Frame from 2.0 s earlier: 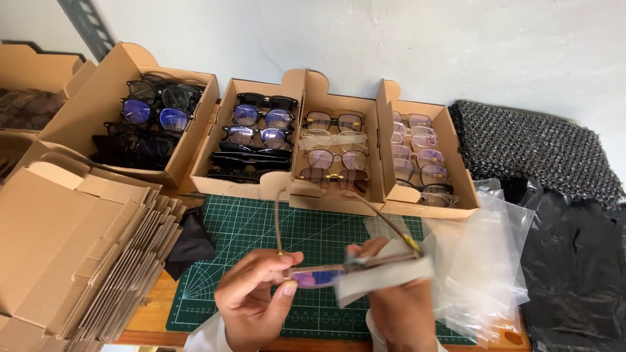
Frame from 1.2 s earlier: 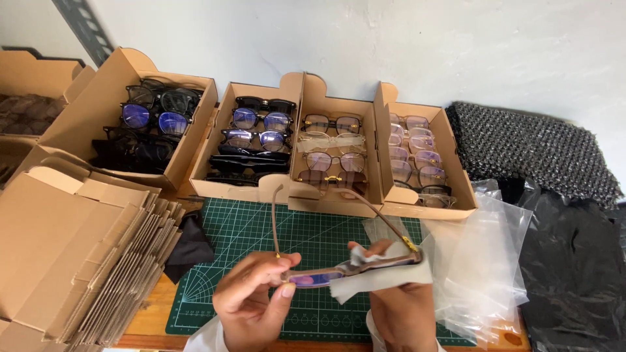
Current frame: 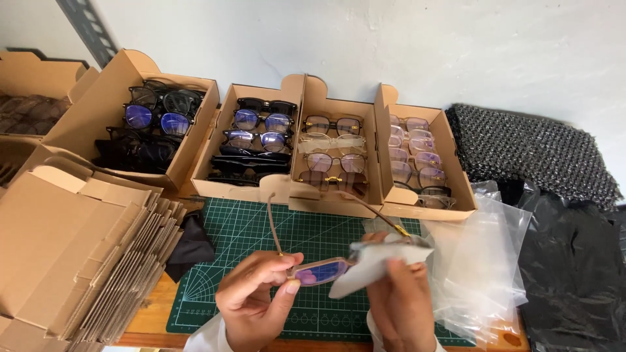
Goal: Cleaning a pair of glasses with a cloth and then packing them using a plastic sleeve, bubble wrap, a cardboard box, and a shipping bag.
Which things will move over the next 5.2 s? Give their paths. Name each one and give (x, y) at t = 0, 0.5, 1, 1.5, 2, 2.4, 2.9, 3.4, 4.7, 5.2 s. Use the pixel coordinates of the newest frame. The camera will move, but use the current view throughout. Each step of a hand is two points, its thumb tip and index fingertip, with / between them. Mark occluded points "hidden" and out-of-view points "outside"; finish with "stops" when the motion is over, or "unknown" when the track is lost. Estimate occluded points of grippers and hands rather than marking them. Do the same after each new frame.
pink-framed glasses with gold hinges: (352, 261) (340, 249) (342, 248) (357, 252) (361, 246) (353, 242) (347, 252) (365, 249) stops
light gray cleaning cloth: (378, 264) (380, 257) (365, 268) (335, 273) (339, 272) (334, 274) (331, 286) (336, 275) (344, 274) (336, 276)
left hand: (295, 278)/(290, 260) (281, 269)/(277, 247) (281, 269)/(278, 248) (301, 275)/(298, 255) (301, 280)/(307, 269) (306, 289)/(316, 282) (311, 292)/(318, 288) (309, 283)/(318, 285) (313, 278)/(322, 283) (308, 277)/(317, 276)
right hand: (389, 259)/(387, 238) (379, 252)/(373, 235) (353, 268)/(361, 237) (323, 272)/(322, 260) (315, 277)/(327, 268) (317, 284)/(326, 273) (310, 292)/(319, 290) (332, 272)/(333, 274) (346, 259)/(343, 263) (349, 256)/(333, 267)

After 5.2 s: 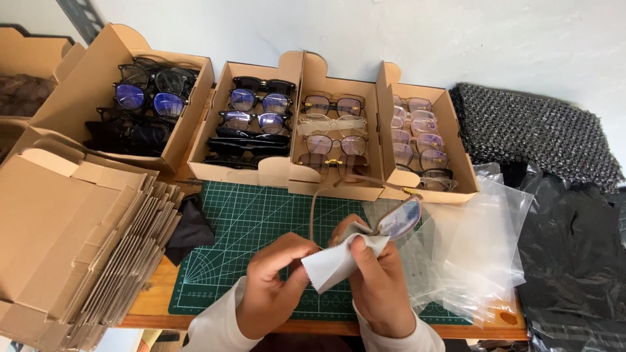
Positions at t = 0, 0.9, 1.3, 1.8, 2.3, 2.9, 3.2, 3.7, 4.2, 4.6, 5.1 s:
pink-framed glasses with gold hinges: (374, 235) (357, 216) (371, 228) (373, 227) (380, 234) (339, 219) (324, 220) (324, 223) (337, 224) (331, 236) (327, 229)
light gray cleaning cloth: (340, 260) (348, 245) (345, 249) (344, 250) (361, 242) (375, 201) (366, 216) (380, 188) (388, 190) (433, 186) (386, 197)
left hand: (312, 261)/(320, 260) (315, 259)/(318, 253) (322, 259)/(326, 272) (319, 262)/(325, 267) (294, 285)/(274, 221) (292, 238)/(278, 209) (275, 231)/(274, 206) (274, 241)/(275, 230) (291, 245)/(298, 237) (290, 252)/(289, 250) (299, 265)/(295, 260)
right hand: (354, 240)/(337, 251) (353, 238)/(341, 212) (344, 243)/(377, 187) (361, 235)/(386, 186) (354, 252)/(375, 223) (352, 220)/(351, 220) (374, 226)/(363, 218) (367, 203)/(384, 180) (387, 187)/(396, 185) (442, 180)/(455, 173) (382, 195)/(387, 183)

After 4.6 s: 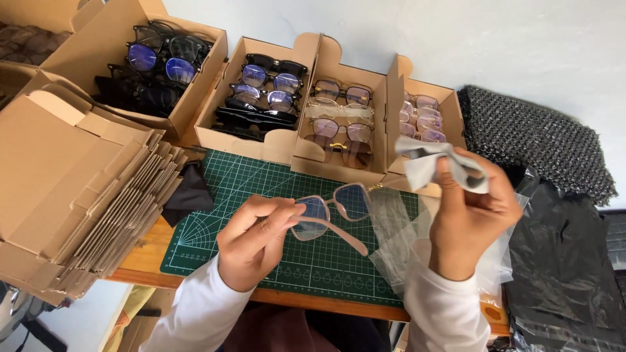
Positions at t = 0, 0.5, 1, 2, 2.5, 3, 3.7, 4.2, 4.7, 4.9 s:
pink-framed glasses with gold hinges: (331, 202) (327, 197) (341, 198) (341, 206) (342, 209) (361, 218) (340, 202) (339, 208) (332, 189) (327, 194)
light gray cleaning cloth: (435, 164) (387, 175) (389, 178) (392, 188) (449, 171) (354, 233) (351, 234) (320, 231) (333, 235) (321, 232)
left hand: (288, 215)/(290, 208) (297, 227)/(295, 218) (303, 232)/(300, 212) (301, 228)/(303, 212) (298, 223)/(300, 206) (316, 239)/(319, 222) (316, 246)/(315, 228) (314, 246)/(312, 227) (310, 257)/(314, 240) (311, 245)/(314, 241)
right hand: (444, 159)/(458, 153) (384, 172)/(390, 161) (386, 170)/(394, 175) (389, 179)/(410, 199) (448, 166)/(472, 158) (353, 244)/(376, 217) (361, 236)/(372, 222) (333, 242)/(333, 218) (341, 238)/(344, 232) (322, 233)/(324, 220)

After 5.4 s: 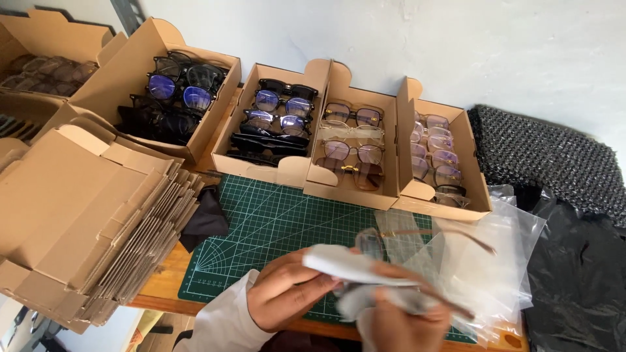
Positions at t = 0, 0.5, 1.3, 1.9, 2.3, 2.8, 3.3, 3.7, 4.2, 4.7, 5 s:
pink-framed glasses with gold hinges: (360, 251) (344, 235) (335, 231) (335, 204) (357, 187) (367, 172) (367, 173) (363, 215) (365, 209) (362, 210) (365, 181)
light gray cleaning cloth: (362, 278) (376, 282) (492, 287) (359, 246) (345, 253) stops
left hand: (331, 289)/(333, 268) (333, 280)/(328, 269) (310, 250)/(316, 266) (270, 215)/(267, 208) (302, 171)/(304, 168) (318, 174)/(323, 170) (320, 174)/(320, 172) (318, 182)/(326, 143) (309, 177)/(321, 155) (322, 187)/(319, 151) (319, 186)/(320, 174)
right hand: (371, 283)/(381, 272) (396, 296)/(391, 273) (516, 300)/(520, 278) (370, 262)/(362, 212) (426, 201)/(435, 181) (425, 191)/(432, 190) (428, 196)/(435, 191) (426, 188)/(440, 166) (419, 195)/(412, 185) (428, 185)/(440, 169) (434, 201)/(440, 195)

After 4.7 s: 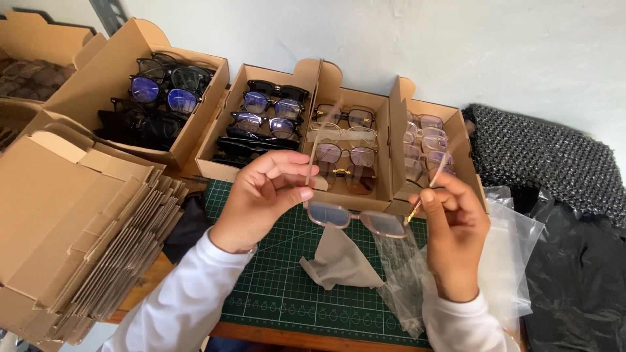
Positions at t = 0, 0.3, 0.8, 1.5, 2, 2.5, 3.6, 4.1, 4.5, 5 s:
pink-framed glasses with gold hinges: (355, 217) (357, 188) (360, 182) (371, 190) (340, 178) (327, 248) (362, 233) (364, 208) (368, 203) (368, 217)
left hand: (313, 194)/(309, 156) (308, 194)/(309, 182) (304, 193)/(310, 187) (348, 240)/(352, 229) (316, 224)/(312, 170) (286, 171)/(304, 143) (314, 198)/(314, 174) (315, 194)/(315, 186) (314, 209)/(315, 207) (330, 215)/(329, 204)
right hand: (424, 191)/(436, 173) (430, 208)/(436, 201) (437, 209)/(442, 205) (347, 261)/(361, 236) (382, 255)/(371, 253) (430, 242)/(418, 246) (443, 194)/(435, 176) (454, 230)/(449, 231) (450, 254)/(460, 252) (396, 228)/(394, 226)

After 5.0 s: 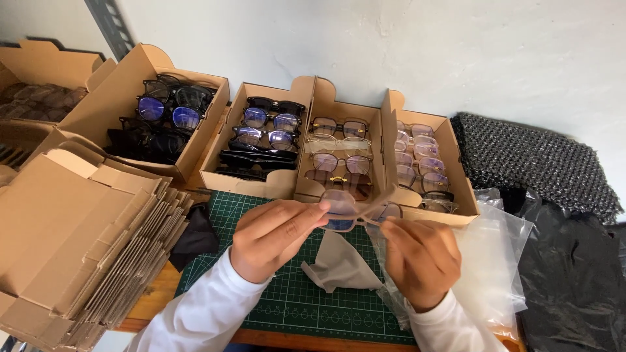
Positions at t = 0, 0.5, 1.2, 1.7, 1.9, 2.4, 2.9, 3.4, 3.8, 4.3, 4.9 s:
pink-framed glasses with gold hinges: (360, 217) (359, 228) (400, 227) (459, 272) (458, 276) (469, 278) (438, 258) (389, 239) (384, 218) (391, 223) (378, 240)
narrow clear plastic sleeve: (380, 254) (380, 254) (380, 254) (380, 254) (398, 256) (396, 250) (349, 235) (315, 225) (334, 227) (358, 253) (349, 274)
left hand: (325, 217)/(323, 205) (323, 212)/(327, 187) (336, 238)/(338, 207) (386, 313)/(421, 310) (398, 314)/(413, 315) (400, 246)/(407, 246) (361, 237)/(362, 233) (356, 247)/(366, 219) (355, 235)/(363, 209) (366, 239)/(381, 215) (388, 269)/(396, 226)
right hand: (387, 227)/(384, 226) (355, 230)/(361, 223) (397, 232)/(412, 218) (468, 277)/(466, 263) (467, 281)/(464, 267) (486, 287)/(475, 268) (435, 267)/(443, 239) (389, 253)/(390, 223) (423, 233)/(437, 201) (440, 213)/(457, 199) (409, 227)/(416, 201)

